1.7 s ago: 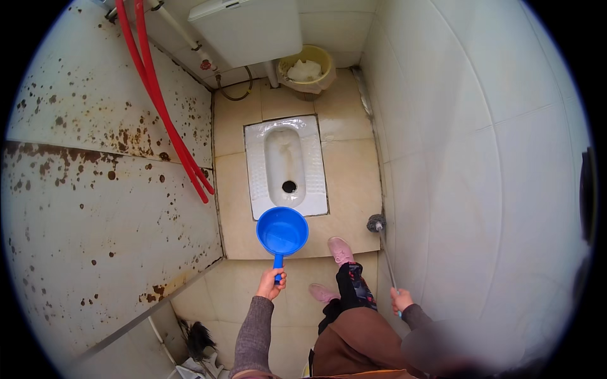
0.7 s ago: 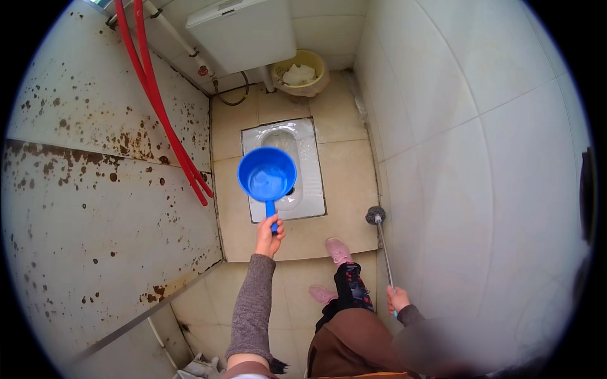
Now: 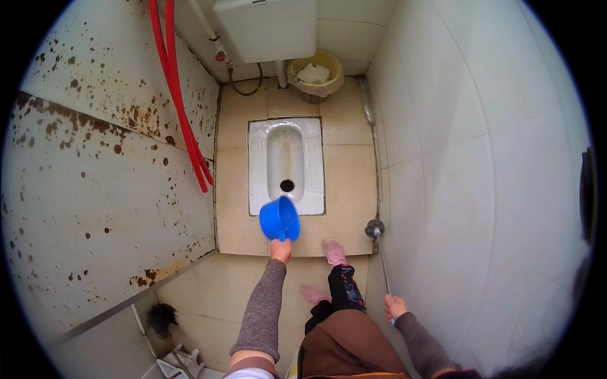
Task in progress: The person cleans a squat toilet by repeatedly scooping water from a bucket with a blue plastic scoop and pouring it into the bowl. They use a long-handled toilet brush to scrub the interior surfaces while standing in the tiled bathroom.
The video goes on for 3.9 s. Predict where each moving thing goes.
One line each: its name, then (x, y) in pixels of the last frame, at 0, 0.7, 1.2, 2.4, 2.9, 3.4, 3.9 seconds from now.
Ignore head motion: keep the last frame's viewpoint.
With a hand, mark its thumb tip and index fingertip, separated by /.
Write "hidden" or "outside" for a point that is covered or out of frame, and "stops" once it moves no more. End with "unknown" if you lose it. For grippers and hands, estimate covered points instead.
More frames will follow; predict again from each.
blue plastic scoop: (280, 220) (249, 301) (258, 337) (238, 293) (230, 240) (232, 222) (231, 217)
long-handled toilet brush: (382, 259) (358, 252) (328, 260) (297, 209) (291, 216) (288, 221) (311, 180)
left hand: (285, 242)/(286, 247) (261, 313)/(263, 315) (269, 347)/(273, 348) (250, 322)/(257, 319) (249, 262)/(255, 262) (251, 240)/(255, 242) (249, 236)/(255, 238)
right hand: (385, 296)/(387, 303) (374, 288)/(378, 295) (352, 284)/(360, 289) (311, 230)/(315, 231) (314, 235)/(317, 233) (303, 246)/(308, 245) (340, 185)/(334, 176)

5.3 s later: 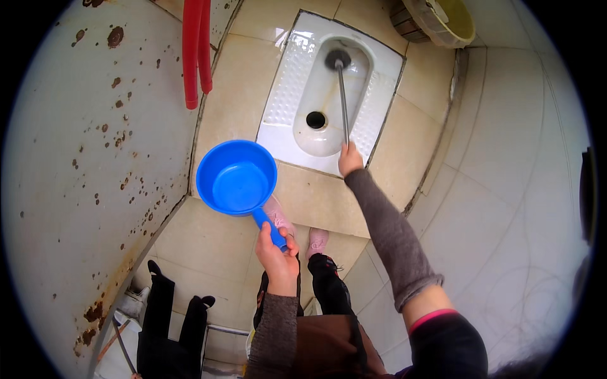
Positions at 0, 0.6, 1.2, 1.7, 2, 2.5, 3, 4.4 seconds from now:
long-handled toilet brush: (343, 102) (351, 96) (355, 98) (352, 127) (353, 99) (387, 84) (385, 64) (372, 164)
left hand: (264, 224)/(273, 228) (266, 222)/(277, 224) (268, 222)/(278, 218) (265, 222)/(274, 217) (264, 221)/(274, 216) (264, 221)/(273, 216) (263, 220)/(270, 222) (269, 218)/(276, 220)
right hand: (342, 149)/(347, 146) (352, 147)/(356, 146) (349, 151)/(352, 152) (349, 164)/(350, 164) (362, 141)/(370, 133) (437, 121)/(427, 102) (436, 88)/(435, 85) (418, 207)/(419, 212)

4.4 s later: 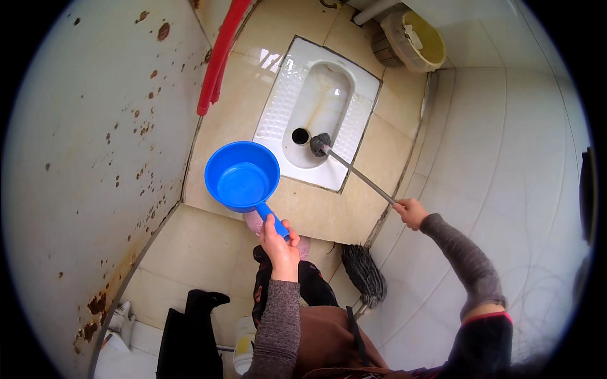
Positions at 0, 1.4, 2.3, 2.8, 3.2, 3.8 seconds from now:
blue plastic scoop: (243, 178) (262, 168) (273, 162) (266, 165) (264, 161) (260, 160)
long-handled toilet brush: (356, 171) (315, 164) (346, 113) (339, 110) (360, 130) (349, 92)
left hand: (270, 215)/(276, 218) (266, 214)/(273, 211) (273, 209)/(279, 206) stops
right hand: (397, 206)/(397, 212) (336, 205)/(340, 194) (348, 146)/(347, 147) (346, 151)/(348, 151) (367, 174)/(369, 171) (348, 140)/(352, 137)

